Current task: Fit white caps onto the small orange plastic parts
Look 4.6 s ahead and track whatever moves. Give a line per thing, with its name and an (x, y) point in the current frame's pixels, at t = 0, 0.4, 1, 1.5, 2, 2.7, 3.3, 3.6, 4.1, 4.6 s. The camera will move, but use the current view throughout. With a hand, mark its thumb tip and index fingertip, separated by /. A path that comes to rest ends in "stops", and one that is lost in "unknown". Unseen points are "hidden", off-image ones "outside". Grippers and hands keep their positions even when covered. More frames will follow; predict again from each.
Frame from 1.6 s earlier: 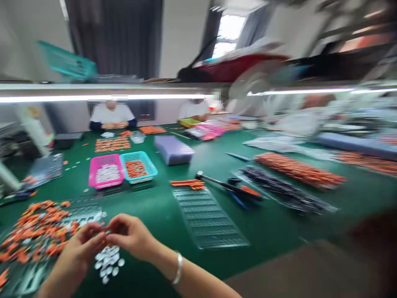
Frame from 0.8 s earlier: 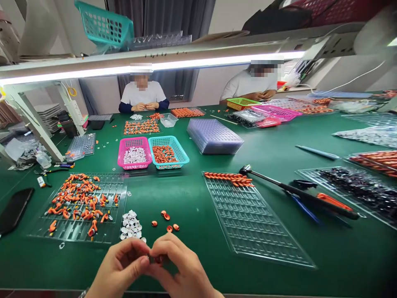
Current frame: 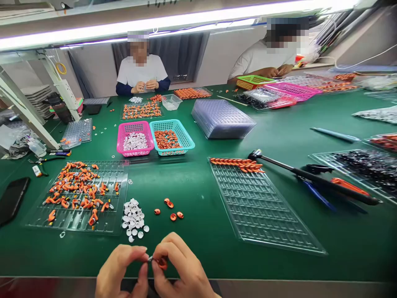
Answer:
curved orange plastic part: (161, 262) (163, 262) (163, 259) (170, 258) (188, 254) (178, 254) (179, 250) (175, 254) (170, 257) (169, 258)
small white cap: hidden (150, 258) (151, 258) (149, 255) (139, 207) stops
small white cap: hidden hidden hidden hidden hidden hidden (137, 223) (158, 250) (158, 255) (158, 257)
right hand: (161, 257)/(160, 268) (161, 259)/(159, 268) (156, 261)/(159, 265) (165, 264)/(168, 267) (184, 250)/(189, 260) (171, 255)/(176, 261) (172, 248)/(176, 254) (167, 253)/(170, 260) (163, 258)/(167, 264) (163, 259)/(168, 267)

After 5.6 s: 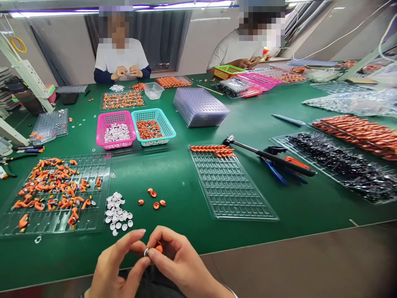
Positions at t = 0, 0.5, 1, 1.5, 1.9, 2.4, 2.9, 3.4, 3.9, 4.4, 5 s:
curved orange plastic part: (158, 249) (162, 240) (167, 229) (160, 231) (158, 238) (156, 238) (156, 240) (154, 241) (154, 249) (148, 245) (145, 252)
small white cap: (146, 252) (155, 237) (162, 228) (149, 228) (146, 236) (145, 238) (144, 239) (144, 246) (145, 253) (143, 247) (142, 249)
round orange cap: (141, 202) (141, 202) (142, 199) (144, 227) (140, 234) (141, 238) (142, 240) (143, 246) hidden hidden (141, 250)
left hand: (139, 259)/(140, 234) (150, 236)/(154, 218) (140, 202)/(145, 205) (148, 221)/(150, 223) (143, 240)/(148, 229) (138, 243)/(141, 228) (141, 244)/(143, 232) (138, 250)/(142, 244) (133, 259)/(143, 262) (140, 247)/(148, 241) (143, 251)/(148, 246)
right hand: (145, 252)/(152, 255) (157, 237)/(158, 244) (166, 225)/(166, 230) (156, 229)/(155, 235) (153, 236)/(153, 243) (151, 238)/(152, 246) (151, 239)/(151, 249) (141, 246)/(146, 242) (144, 255)/(148, 253) (143, 247)/(144, 246) (143, 247)/(145, 249)

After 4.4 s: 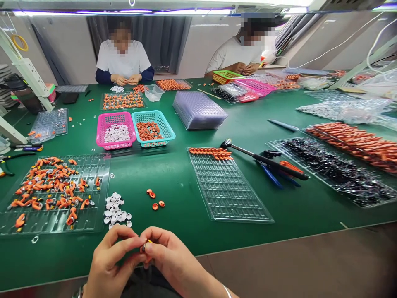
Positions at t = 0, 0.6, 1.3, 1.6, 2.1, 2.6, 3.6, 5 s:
curved orange plastic part: (148, 246) (144, 252) (144, 255) (145, 262) (146, 262) (143, 260) (145, 252) (152, 262)
small white cap: (143, 248) (141, 249) (139, 251) hidden hidden hidden (136, 253) hidden
round orange cap: hidden (141, 251) (137, 251) hidden hidden hidden (132, 255) (143, 254)
left hand: (139, 248)/(147, 242) (142, 252)/(147, 247) (141, 256)/(142, 247) (146, 265)/(148, 253) (146, 264)/(145, 250) (144, 263)/(145, 249) (138, 262)/(140, 249) (145, 259)/(141, 263)
right hand: (143, 247)/(143, 247) (143, 247)/(144, 250) (137, 250)/(139, 253) (145, 260)/(142, 260) (151, 259)/(145, 252) (150, 258)/(148, 251) (146, 259)/(148, 251) (146, 262)/(145, 252)

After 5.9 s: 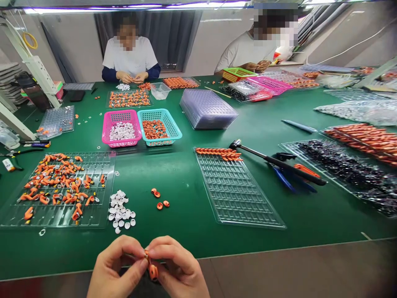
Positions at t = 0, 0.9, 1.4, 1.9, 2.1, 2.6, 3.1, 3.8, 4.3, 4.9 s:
curved orange plastic part: (153, 271) (154, 270) (156, 269) (150, 260) (150, 259) (149, 255) (150, 255) (146, 252) (151, 257) (150, 258)
left hand: (148, 258)/(145, 262) (151, 262)/(152, 258) (149, 263)/(154, 262) (142, 256)/(148, 253) (140, 256)/(147, 252) (143, 257)/(151, 252) (143, 258)/(151, 256) (142, 256)/(151, 253) (149, 264)/(150, 258) (150, 261)/(148, 261)
right hand: (151, 266)/(148, 258) (153, 265)/(146, 262) (153, 263)/(152, 263) (159, 255)/(149, 251) (154, 265)/(147, 255) (156, 254)/(146, 248) (157, 252)/(148, 256) (151, 257)/(143, 256) (151, 261)/(149, 260) (158, 261)/(150, 258)

